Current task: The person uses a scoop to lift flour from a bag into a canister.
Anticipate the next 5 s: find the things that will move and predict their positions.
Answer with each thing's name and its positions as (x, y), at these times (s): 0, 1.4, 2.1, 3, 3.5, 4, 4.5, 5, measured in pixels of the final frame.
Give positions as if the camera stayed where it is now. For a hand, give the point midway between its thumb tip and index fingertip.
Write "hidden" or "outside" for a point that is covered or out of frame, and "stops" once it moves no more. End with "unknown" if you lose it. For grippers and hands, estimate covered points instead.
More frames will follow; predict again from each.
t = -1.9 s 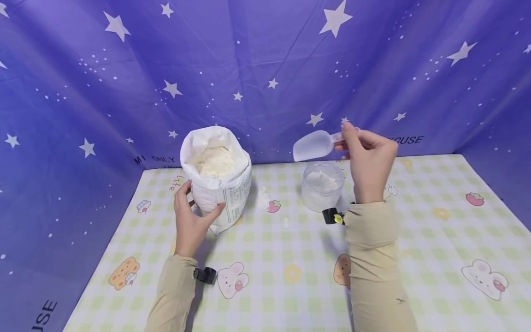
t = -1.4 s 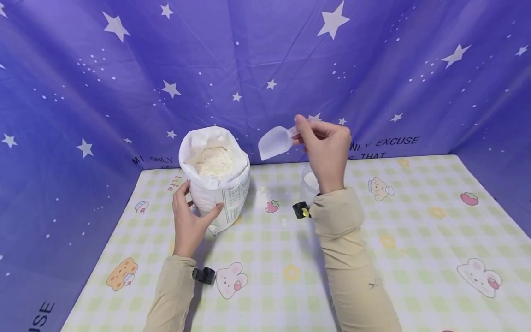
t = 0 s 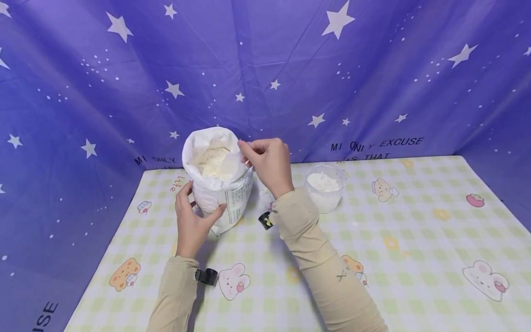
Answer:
translucent plastic scoop: (233, 163) (226, 167) (226, 167) (229, 163) (237, 159) (249, 157) (266, 155) (284, 154)
right hand: (246, 150) (241, 157) (249, 153) (260, 149) (270, 147) (283, 147) (301, 146) (320, 145)

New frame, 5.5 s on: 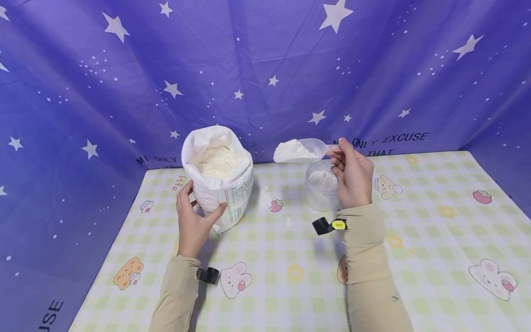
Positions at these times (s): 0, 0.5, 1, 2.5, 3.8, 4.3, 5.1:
translucent plastic scoop: (305, 150) (325, 151) (339, 159) (351, 165) (341, 155) (333, 150) (316, 153)
right hand: (343, 141) (363, 142) (378, 147) (383, 139) (369, 138) (367, 141) (349, 157)

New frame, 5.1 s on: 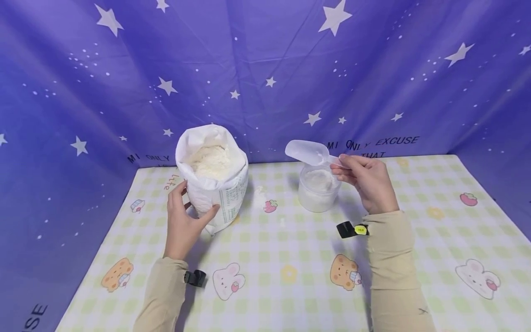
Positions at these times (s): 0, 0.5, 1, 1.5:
translucent plastic scoop: (311, 154) (305, 162) (293, 176) hidden
left hand: (208, 194) (207, 197) (209, 211) unknown
right hand: (344, 159) (335, 172) (322, 185) unknown

